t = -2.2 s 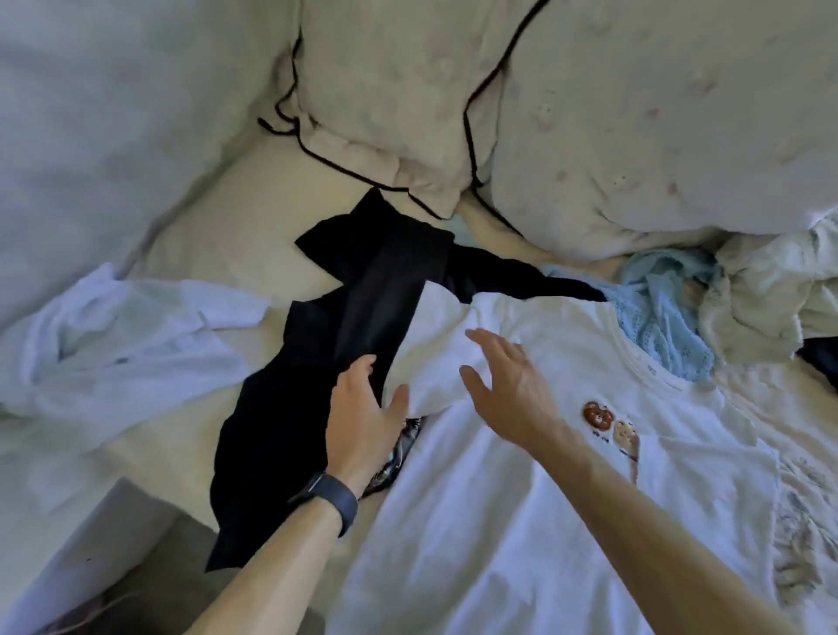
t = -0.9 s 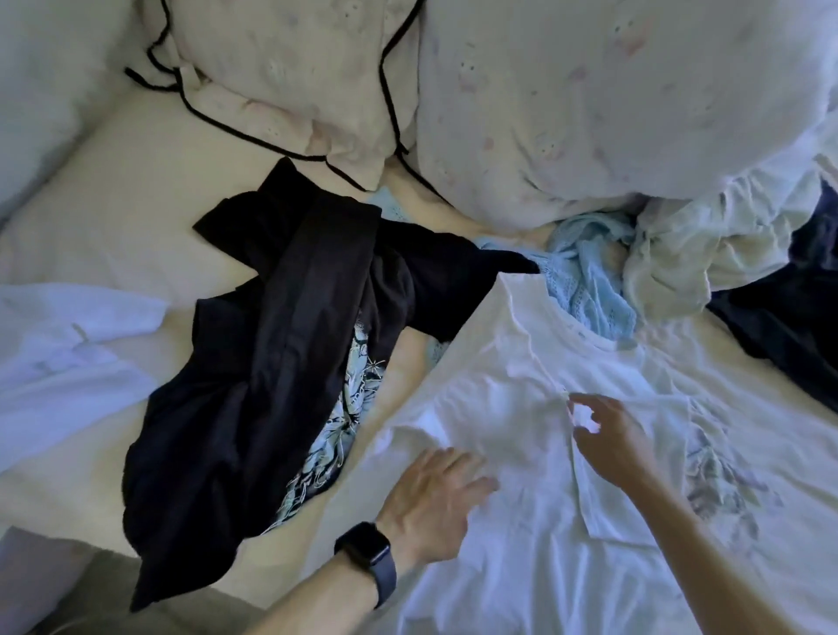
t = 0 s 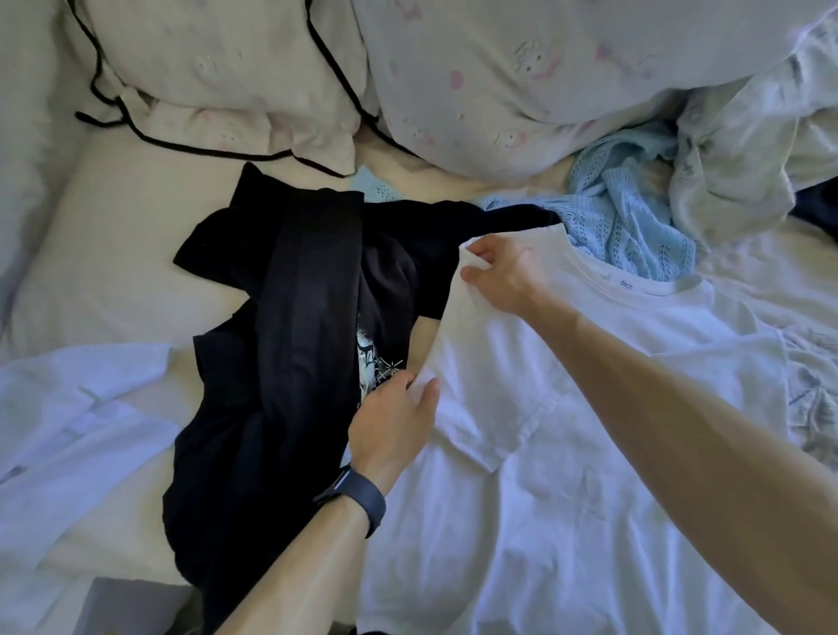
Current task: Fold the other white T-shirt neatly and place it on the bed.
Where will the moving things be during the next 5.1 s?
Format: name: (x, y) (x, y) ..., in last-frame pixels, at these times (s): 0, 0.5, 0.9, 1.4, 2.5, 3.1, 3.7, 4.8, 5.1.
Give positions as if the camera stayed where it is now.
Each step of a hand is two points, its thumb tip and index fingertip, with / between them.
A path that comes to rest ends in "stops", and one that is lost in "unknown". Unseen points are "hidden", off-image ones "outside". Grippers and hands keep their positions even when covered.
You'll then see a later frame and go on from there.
white T-shirt with bear print: (576, 478) (575, 462) (569, 475) (574, 470) (586, 520) (576, 539) outside outside (606, 544)
left hand: (431, 380)/(420, 388) (511, 363)/(526, 318) (495, 479)/(501, 423) (399, 615)/(377, 626) outside outside outside (382, 545)/(376, 538) (410, 373)/(398, 389)
right hand: (467, 269)/(467, 252) (497, 449)/(520, 401) (535, 537)/(562, 491) outside outside outside outside outside outside

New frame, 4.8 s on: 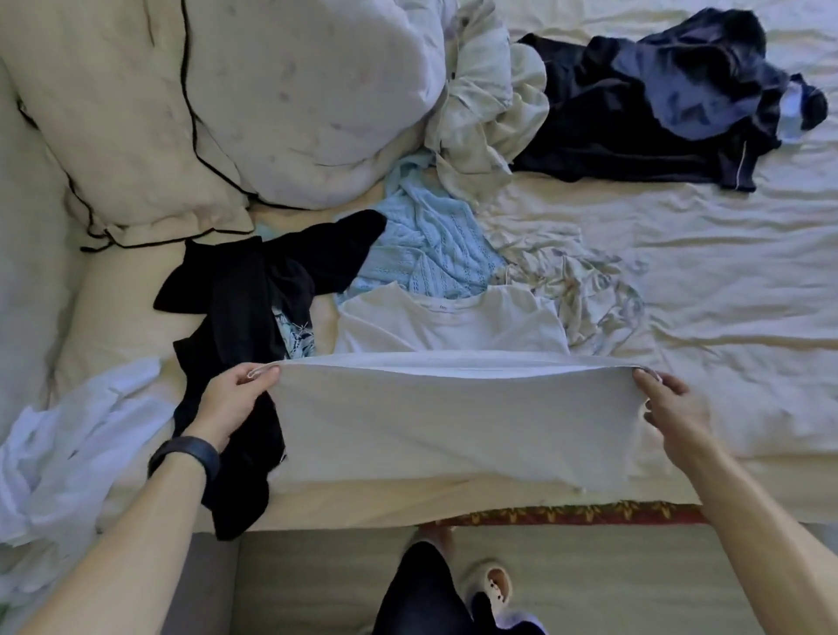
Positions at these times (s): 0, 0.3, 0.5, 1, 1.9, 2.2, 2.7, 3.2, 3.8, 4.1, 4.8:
white T-shirt with bear print: (452, 399) (454, 377) (455, 372) (450, 356) (447, 361) (446, 360) (441, 363) (448, 357) (462, 355) (466, 355) (469, 346)
left hand: (280, 369)/(279, 371) (305, 317)/(303, 331) (307, 310)/(305, 326) (305, 286)/(304, 293) (398, 374)/(392, 341) (410, 400)/(403, 367) (482, 432)/(467, 392) (509, 438)/(542, 389) (549, 433)/(568, 393) (585, 431)/(586, 399) (528, 368)/(535, 370)
right hand: (638, 371)/(637, 376) (598, 318)/(600, 330) (593, 308)/(591, 317) (582, 280)/(584, 283) (504, 317)/(515, 290) (467, 390)/(466, 359) (602, 406)/(603, 423) (606, 413)/(607, 426) (612, 426)/(612, 431) (608, 434)/(608, 433) (566, 320)/(552, 350)

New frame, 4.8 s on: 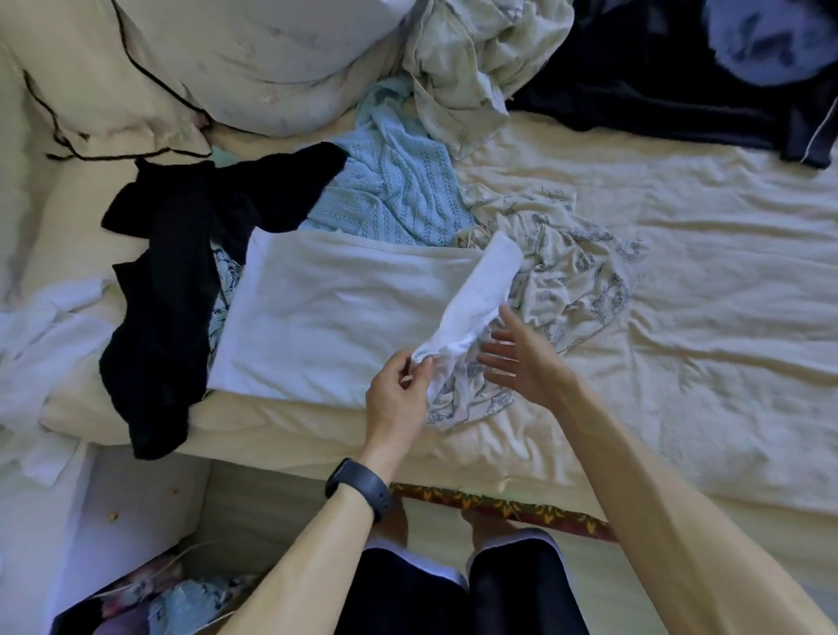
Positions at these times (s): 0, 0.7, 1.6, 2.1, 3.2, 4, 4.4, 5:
white T-shirt with bear print: (360, 321) (372, 325) (310, 313) (286, 309) (282, 298) (300, 310) stops
left hand: (427, 356)/(434, 360) (484, 413)/(515, 401) (327, 374)/(327, 366) (223, 365)/(222, 361) (222, 357)/(212, 342) (300, 290)/(310, 249) (331, 243)/(329, 233) (271, 373)/(282, 342)
right hand: (499, 305)/(486, 336) (522, 318)/(520, 317) (404, 267)/(416, 242) (284, 269)/(301, 240) (278, 296)/(279, 290) (333, 338)/(356, 340) (359, 268)/(372, 272) (328, 374)/(346, 343)

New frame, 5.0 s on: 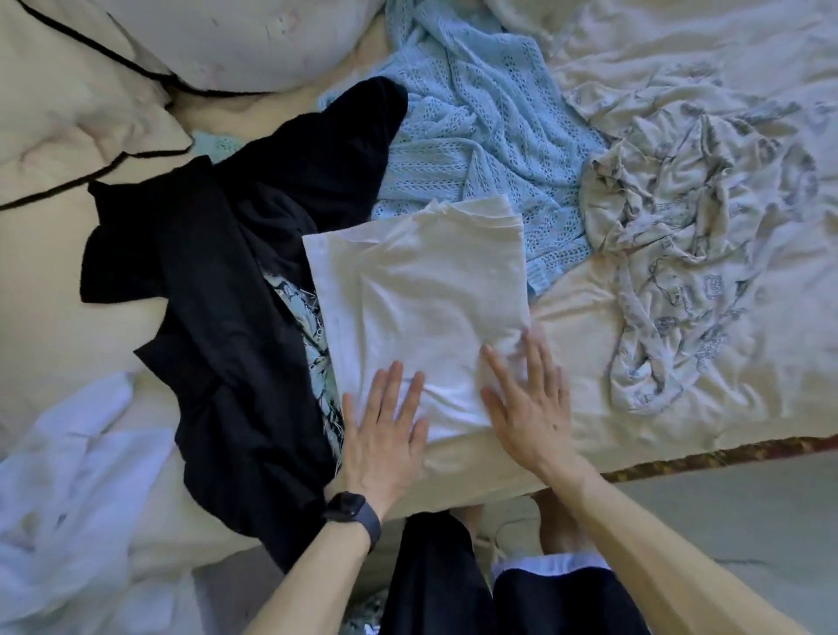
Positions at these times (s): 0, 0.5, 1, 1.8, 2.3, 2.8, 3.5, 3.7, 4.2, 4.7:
white T-shirt with bear print: (422, 321) (431, 324) (471, 375) (558, 536) (523, 442) (509, 419) (507, 423) (498, 417) (514, 427) (504, 411)
left hand: (424, 418)/(415, 374) (375, 421)/(348, 437) (407, 496)/(396, 493) outside/(487, 619) (421, 422)/(418, 452) (417, 391)/(406, 399) (609, 429)/(614, 385) (578, 389)/(579, 349) (549, 440)/(544, 392) (496, 424)/(493, 381)
right hand: (486, 392)/(495, 347) (522, 397)/(524, 400) (579, 439)/(574, 445) (686, 596)/(674, 565) (615, 381)/(615, 399) (589, 347)/(588, 359) (607, 458)/(606, 426) (600, 447)/(604, 433) (609, 443)/(620, 414) (535, 414)/(557, 370)

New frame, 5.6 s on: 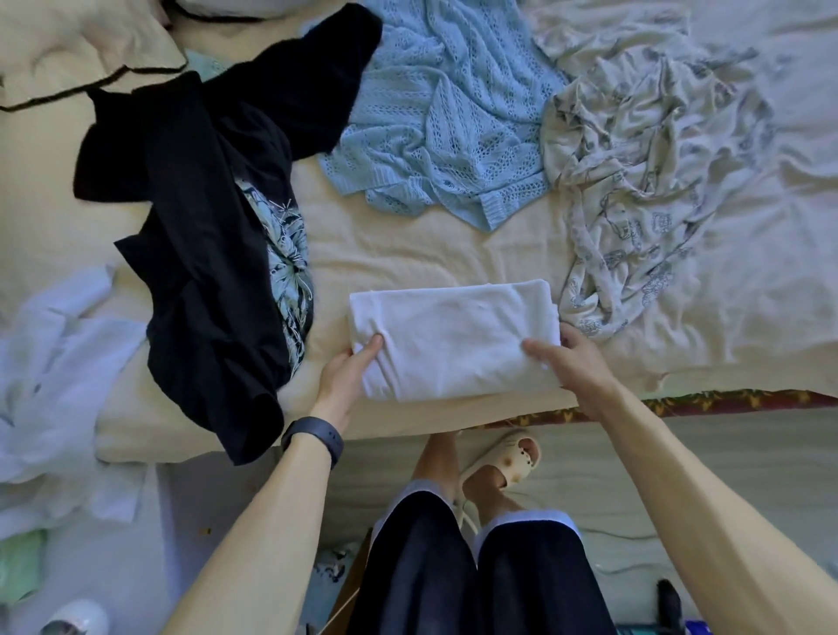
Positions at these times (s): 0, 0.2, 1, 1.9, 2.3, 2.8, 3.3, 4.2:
white T-shirt with bear print: (453, 340) (455, 337) hidden hidden outside outside outside outside
left hand: (379, 334)/(377, 345) (382, 329)/(378, 327) unknown
right hand: (522, 342)/(528, 334) (527, 322)/(529, 318) unknown

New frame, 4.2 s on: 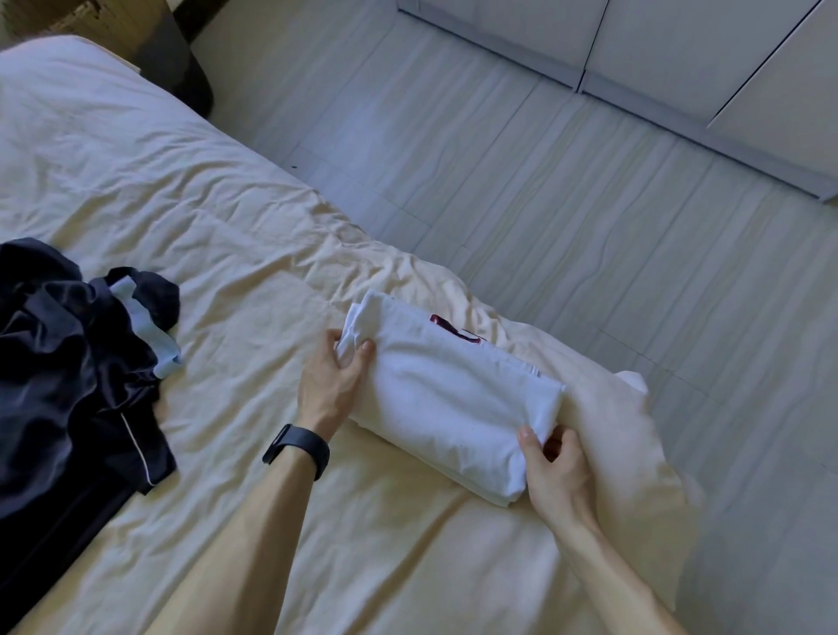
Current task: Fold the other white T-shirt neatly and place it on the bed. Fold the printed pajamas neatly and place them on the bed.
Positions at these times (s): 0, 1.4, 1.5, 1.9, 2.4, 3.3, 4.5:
white T-shirt with bear print: (448, 399) (442, 382) (442, 386) (439, 393) stops
left hand: (369, 339)/(353, 339) (444, 366)/(441, 320) (443, 363)/(441, 316) outside/(133, 624) unknown
right hand: (523, 427)/(535, 438) (442, 416)/(467, 365) (444, 413)/(464, 362) outside/(314, 620) unknown

